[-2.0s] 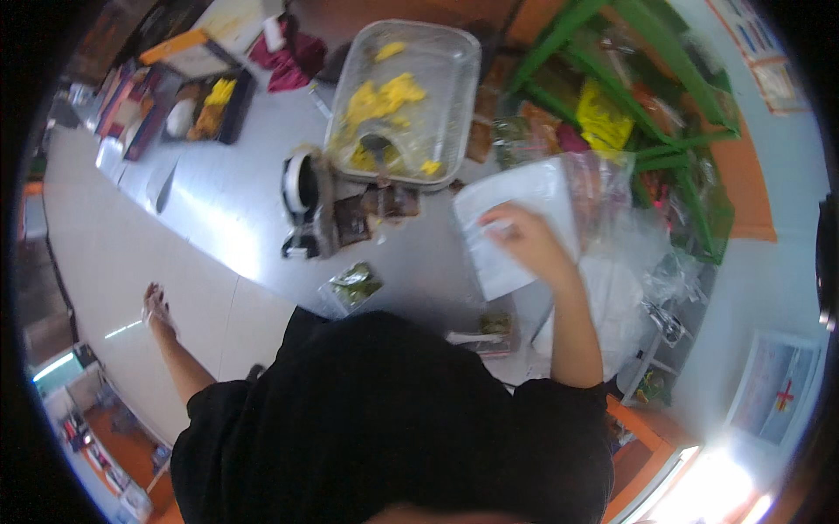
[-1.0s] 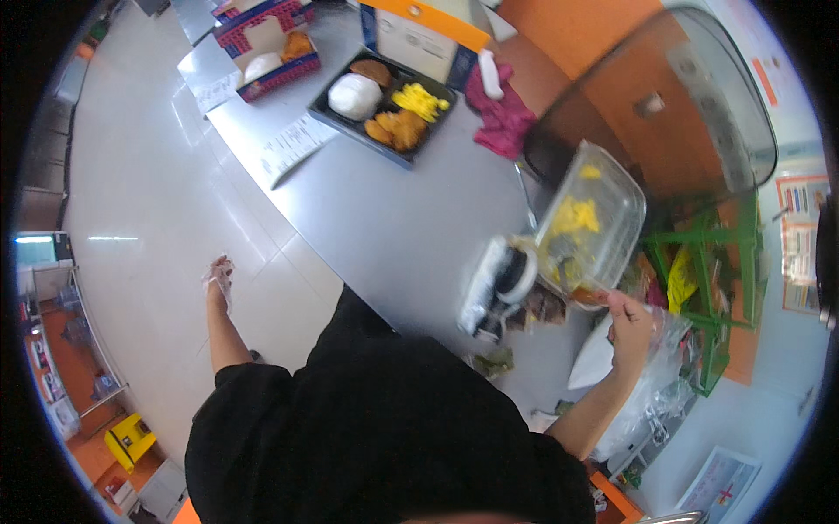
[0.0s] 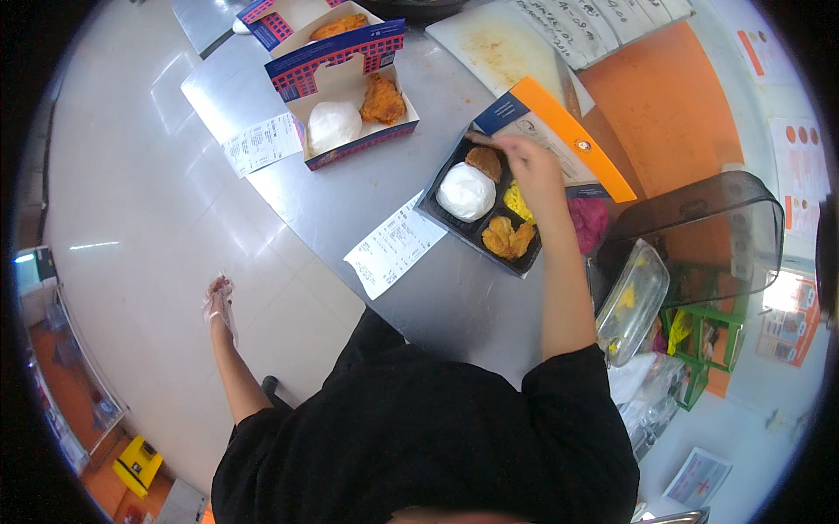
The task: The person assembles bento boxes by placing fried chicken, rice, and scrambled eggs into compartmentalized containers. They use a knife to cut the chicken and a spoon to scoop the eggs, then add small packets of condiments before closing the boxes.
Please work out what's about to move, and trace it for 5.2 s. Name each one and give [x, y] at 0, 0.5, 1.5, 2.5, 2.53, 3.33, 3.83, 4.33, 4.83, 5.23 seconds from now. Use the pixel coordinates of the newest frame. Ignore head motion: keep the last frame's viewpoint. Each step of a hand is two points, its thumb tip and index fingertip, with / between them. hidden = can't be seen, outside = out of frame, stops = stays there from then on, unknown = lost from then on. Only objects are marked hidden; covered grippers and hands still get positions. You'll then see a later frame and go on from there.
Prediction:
blue and pink chicken box with upright lid: [351, 107] [351, 107] [351, 107] [351, 107] [351, 107] [351, 107] [351, 107] [339, 104] [355, 106] [375, 112]
blue and pink chicken box with wide-open lid: [315, 24] [315, 24] [315, 24] [315, 24] [315, 24] [315, 24] [315, 24] [280, 32] [268, 58] [279, 64]
white paper order receipt: [264, 144] [264, 144] [264, 144] [264, 144] [264, 144] [264, 144] [264, 144] [264, 144] [264, 149] [287, 171]
brown sauce packet: [482, 139] [472, 154] [492, 157] stops
green, yellow and red sauce sachet: hidden hidden [510, 169] [516, 201] [512, 200] [520, 209] stops
left hand: [219, 287]/[219, 278] [205, 257]/[205, 246] [209, 253]/[210, 244] [209, 294]/[209, 283] [209, 295]/[210, 284] [211, 266]/[215, 252] [192, 181]/[197, 166] [274, 61]/[277, 56] [263, 83]/[264, 80] [271, 93]/[271, 90]
right hand: [509, 150]/[503, 139] [489, 159]/[482, 148] [510, 172]/[513, 153] [523, 202]/[521, 188] [521, 204]/[518, 191] [530, 243]/[545, 230] [427, 254]/[429, 237] [320, 181]/[326, 162] [302, 196]/[306, 174] [324, 196]/[330, 177]

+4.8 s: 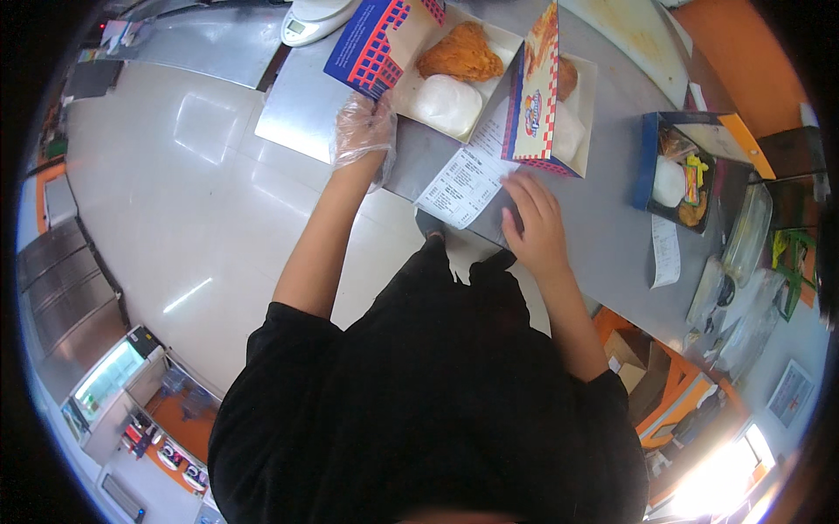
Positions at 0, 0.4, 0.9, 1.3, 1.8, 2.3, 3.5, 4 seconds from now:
blue and pink chicken box with wide-open lid: [439, 72] [466, 80] [525, 62] stops
white paper order receipt: [465, 183] [496, 198] [503, 196] [507, 201] [533, 205] stops
left hand: [390, 92]/[383, 86] [411, 102]/[401, 96] [360, 150]/[342, 132] [361, 151]/[345, 133] [334, 147]/[308, 117] [498, 107]/[446, 81] [490, 155]/[445, 137] [524, 131]/[490, 109]
right hand: [507, 213]/[507, 190] [525, 204]/[526, 183] [506, 225]/[524, 191] [514, 223]/[515, 195] [588, 265]/[598, 240] [810, 306]/[811, 304] [770, 210]/[774, 204] [769, 228]/[773, 220]

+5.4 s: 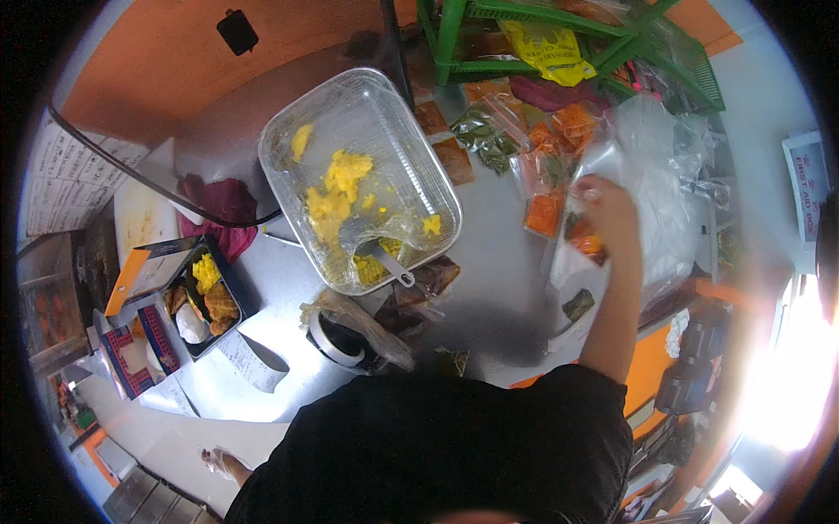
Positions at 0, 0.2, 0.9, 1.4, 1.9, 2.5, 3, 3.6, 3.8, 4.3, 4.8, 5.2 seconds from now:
dark red chili sauce packet: [586, 240] [586, 240] [514, 310] [593, 266] [685, 204] [682, 219] [389, 432] [148, 356] hidden hidden hidden hidden
strip of orange sauce packets: [573, 127] [573, 127] [573, 127] [575, 109] [674, 156] [637, 153] [358, 423] [139, 348] [139, 365] hidden hidden hidden
small green sambal packet: hidden hidden [552, 231] [552, 231] [552, 231] [552, 231] [552, 231] [552, 231] [552, 231] [552, 231] [552, 231] [561, 189]
left hand: [209, 449]/[200, 445] [206, 442]/[198, 438] [177, 442]/[169, 445] [194, 448]/[186, 450] [187, 458]/[178, 459] [161, 435]/[155, 433] [165, 423]/[157, 419] [204, 458]/[193, 456] [209, 465]/[201, 465] [158, 427]/[151, 426] [139, 352]/[126, 350] [175, 346]/[160, 337]
right hand: [582, 199]/[587, 182] [541, 218]/[560, 180] [498, 253]/[501, 234] [570, 106]/[578, 104] [740, 160]/[722, 128] [731, 124]/[701, 79] [342, 323]/[347, 309] [134, 331]/[137, 315] [146, 349]/[143, 335] [218, 405]/[231, 388] [535, 247]/[547, 215] [553, 197]/[560, 181]

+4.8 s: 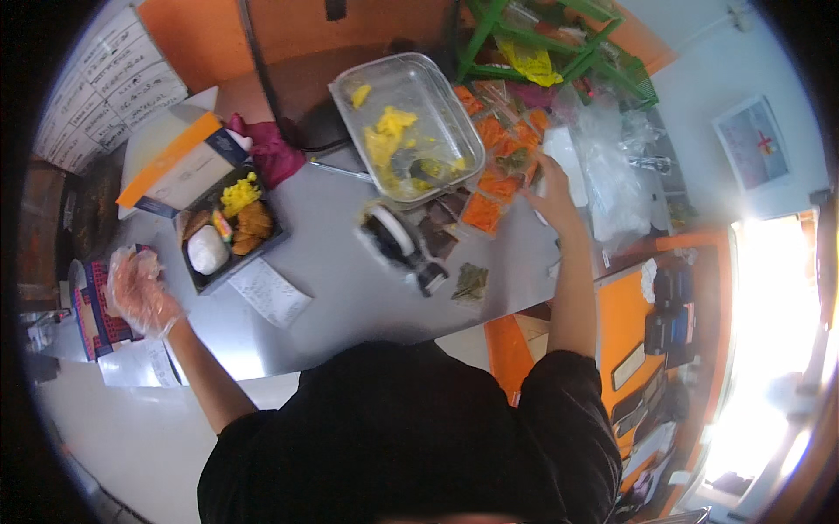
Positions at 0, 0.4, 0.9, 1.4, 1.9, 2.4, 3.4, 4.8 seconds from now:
small green sambal packet: [519, 161] [545, 150] [536, 173] [479, 276] [439, 276] [301, 350] [239, 254] [217, 264]
clear zip packet of green sambal: [471, 282] [471, 282] [471, 282] [472, 291] [424, 284] [249, 368] [172, 404] [128, 316]
left hand: [138, 267]/[122, 262] [203, 240]/[191, 223] [204, 248]/[188, 234] [153, 367]/[133, 367] [317, 363]/[305, 329] [249, 384]/[251, 376] [176, 410]/[175, 403] [117, 329]/[109, 320]
right hand: [531, 185]/[538, 159] [539, 156]/[542, 147] [531, 180]/[535, 167] [499, 282]/[486, 268] [430, 297]/[426, 270] [298, 356]/[284, 333] [244, 252]/[237, 247] [185, 323]/[167, 320]

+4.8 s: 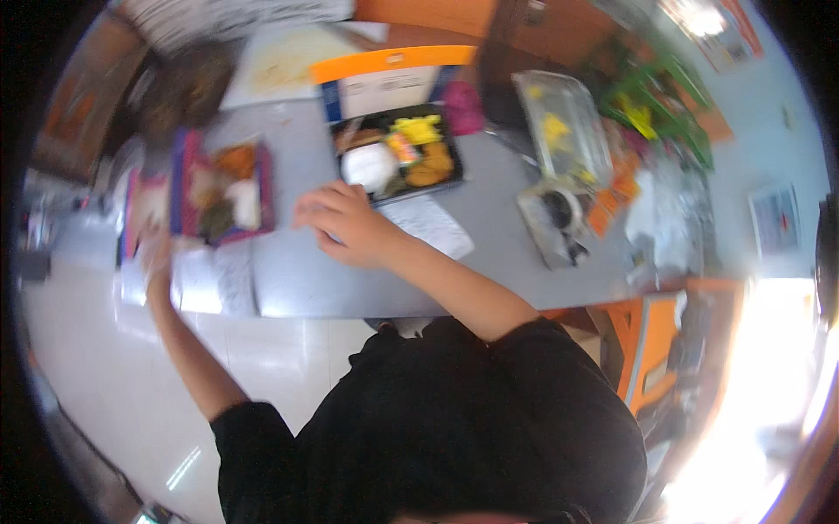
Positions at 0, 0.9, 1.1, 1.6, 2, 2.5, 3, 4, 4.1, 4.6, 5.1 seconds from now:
gray measuring scoop: hidden [545, 145] [547, 158] [552, 190] [548, 192] [544, 194] [564, 194] [284, 202] [288, 201] [293, 178] [283, 173]
left hand: [170, 231]/[159, 220] [537, 159]/[532, 113] [533, 170]/[527, 118] [535, 191]/[551, 142] [543, 183]/[545, 135] [543, 181]/[549, 139] [545, 183]/[556, 155] [276, 241]/[261, 230] [266, 249]/[254, 236] [265, 239]/[251, 227] [264, 237]/[257, 232]
right hand: [328, 234]/[308, 223] [567, 170]/[561, 168] [566, 176]/[559, 173] [571, 190]/[563, 188] [568, 176]/[560, 165] [580, 188]/[569, 191] [597, 205]/[585, 200] [296, 211]/[282, 202] [305, 215]/[283, 208] [295, 210]/[286, 199] [293, 193]/[289, 188]

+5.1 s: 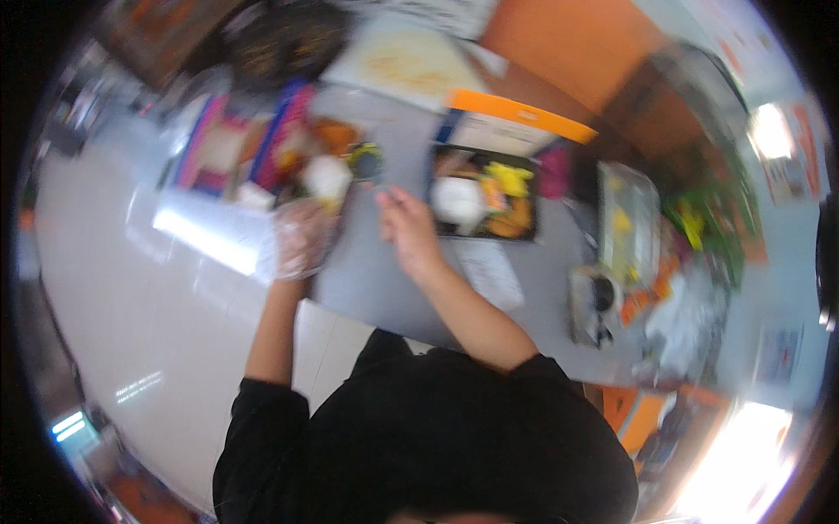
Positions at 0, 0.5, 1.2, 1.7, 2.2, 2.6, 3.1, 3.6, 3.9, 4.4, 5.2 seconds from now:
clear plastic egg container: [627, 223] [627, 223] [628, 216] [620, 216] [607, 211] [613, 208] [626, 216] stops
gray measuring scoop: [367, 166] [640, 279] [617, 217] [625, 236] [616, 224] [608, 214] [608, 254] [611, 250] [613, 256] [592, 246] [627, 257]
left hand: [329, 222]/[323, 214] [520, 247]/[543, 227] [603, 229]/[613, 202] [594, 214]/[585, 177] [580, 204]/[571, 171] [590, 203]/[573, 167] [601, 263]/[616, 219] [595, 271]/[611, 216] [583, 268]/[606, 215] [577, 248]/[602, 215] [607, 252]/[623, 236]
right hand: [382, 197]/[376, 188] [644, 304]/[646, 286] [613, 251]/[611, 237] [628, 257]/[626, 241] [621, 248]/[624, 230] [614, 254]/[607, 234] [621, 263]/[611, 259] [626, 270]/[616, 262] [628, 274]/[618, 265] [604, 257]/[594, 252] [639, 284]/[630, 272]

